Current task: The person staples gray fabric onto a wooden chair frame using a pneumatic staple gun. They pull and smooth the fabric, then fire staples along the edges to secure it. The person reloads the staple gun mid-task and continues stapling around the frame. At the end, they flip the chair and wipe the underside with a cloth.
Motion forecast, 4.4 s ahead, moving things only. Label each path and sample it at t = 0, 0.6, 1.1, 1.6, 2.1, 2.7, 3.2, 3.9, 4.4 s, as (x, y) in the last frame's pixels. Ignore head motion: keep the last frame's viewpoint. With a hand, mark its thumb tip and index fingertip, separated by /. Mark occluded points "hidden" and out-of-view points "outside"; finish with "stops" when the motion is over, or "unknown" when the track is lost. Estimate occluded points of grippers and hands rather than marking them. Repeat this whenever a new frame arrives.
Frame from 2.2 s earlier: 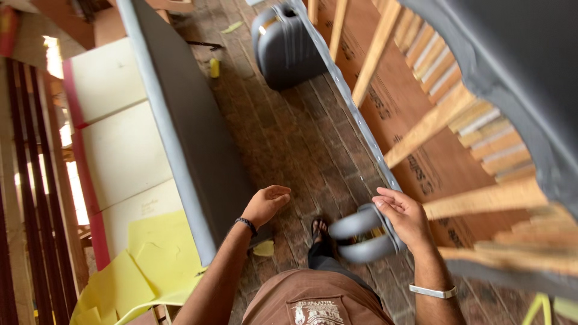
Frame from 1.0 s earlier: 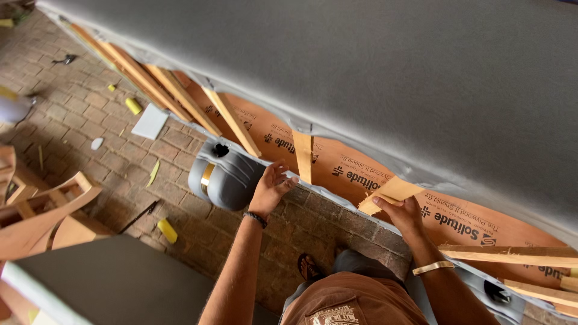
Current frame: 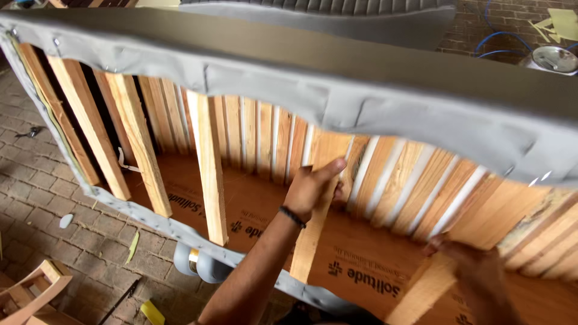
gray upholstered wooden frame: (325, 172) (359, 197) (359, 188) (372, 161) (374, 197) (369, 191) (552, 232) stops
left hand: (341, 164)/(342, 171) (391, 131)/(392, 138) (341, 139)/(341, 119) (296, 166)/(285, 169) (310, 207)/(285, 206) (291, 204)/(261, 182) outside unknown
right hand: (439, 245)/(438, 246) (476, 182)/(476, 187) (489, 168)/(484, 174) (438, 168)/(451, 171) (467, 191)/(486, 189) outside outside unknown

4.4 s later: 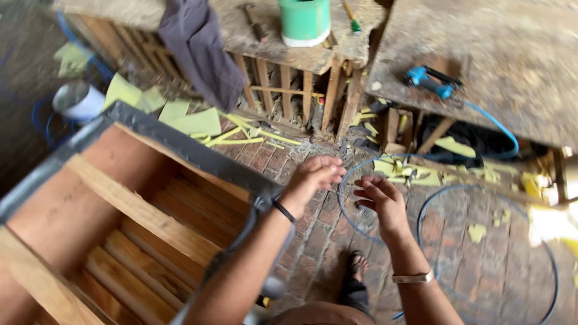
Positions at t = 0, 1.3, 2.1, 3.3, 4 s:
purple-gray cloth: (201, 50) (201, 50) (179, 42) (162, 41) (173, 48)
left hand: (333, 166)/(339, 165) (182, 108)/(173, 109) (170, 128)/(170, 130) (187, 129)/(181, 123) (200, 96)/(203, 106)
right hand: (368, 185)/(363, 182) (255, 68)/(256, 70) (205, 67)/(212, 64) (147, 52)/(146, 59) (180, 89)/(185, 96)

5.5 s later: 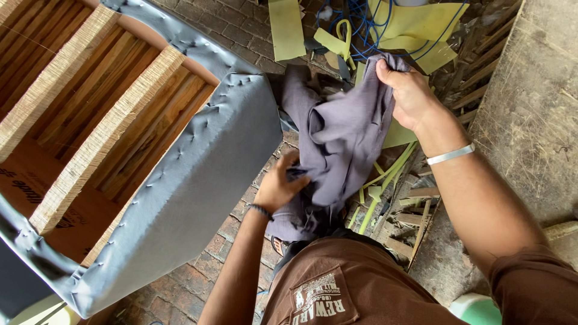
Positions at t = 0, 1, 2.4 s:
purple-gray cloth: (336, 144) (327, 187) (316, 157)
left hand: (310, 181)/(297, 154) (363, 159)/(371, 152) (238, 80)/(242, 71)
right hand: (377, 59)/(371, 62) (363, 133)/(355, 139) (386, 155)/(394, 158)

